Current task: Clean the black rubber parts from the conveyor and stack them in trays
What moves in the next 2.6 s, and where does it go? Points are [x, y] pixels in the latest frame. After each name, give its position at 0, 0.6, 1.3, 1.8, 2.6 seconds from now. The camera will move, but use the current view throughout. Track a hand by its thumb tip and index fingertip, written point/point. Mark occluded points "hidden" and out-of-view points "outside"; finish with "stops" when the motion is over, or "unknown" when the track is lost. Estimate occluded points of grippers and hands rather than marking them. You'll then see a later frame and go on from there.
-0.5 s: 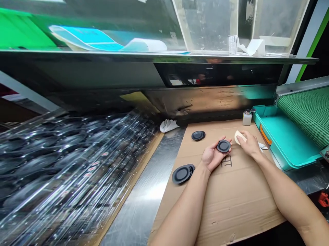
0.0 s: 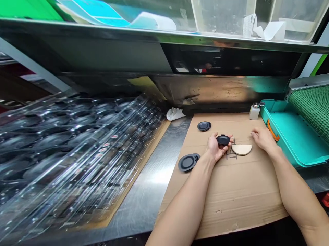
black round rubber part: [223, 140] [231, 147] [230, 143] [228, 141] [182, 163]
left hand: [218, 133]/[231, 135] [229, 133]/[232, 141] [227, 132]/[232, 138] [223, 132]/[232, 137] [187, 156]/[181, 154]
right hand: [252, 135]/[251, 135] [235, 140]/[233, 143] [232, 142]/[229, 143] [251, 133]/[249, 135] [235, 149]/[238, 148]

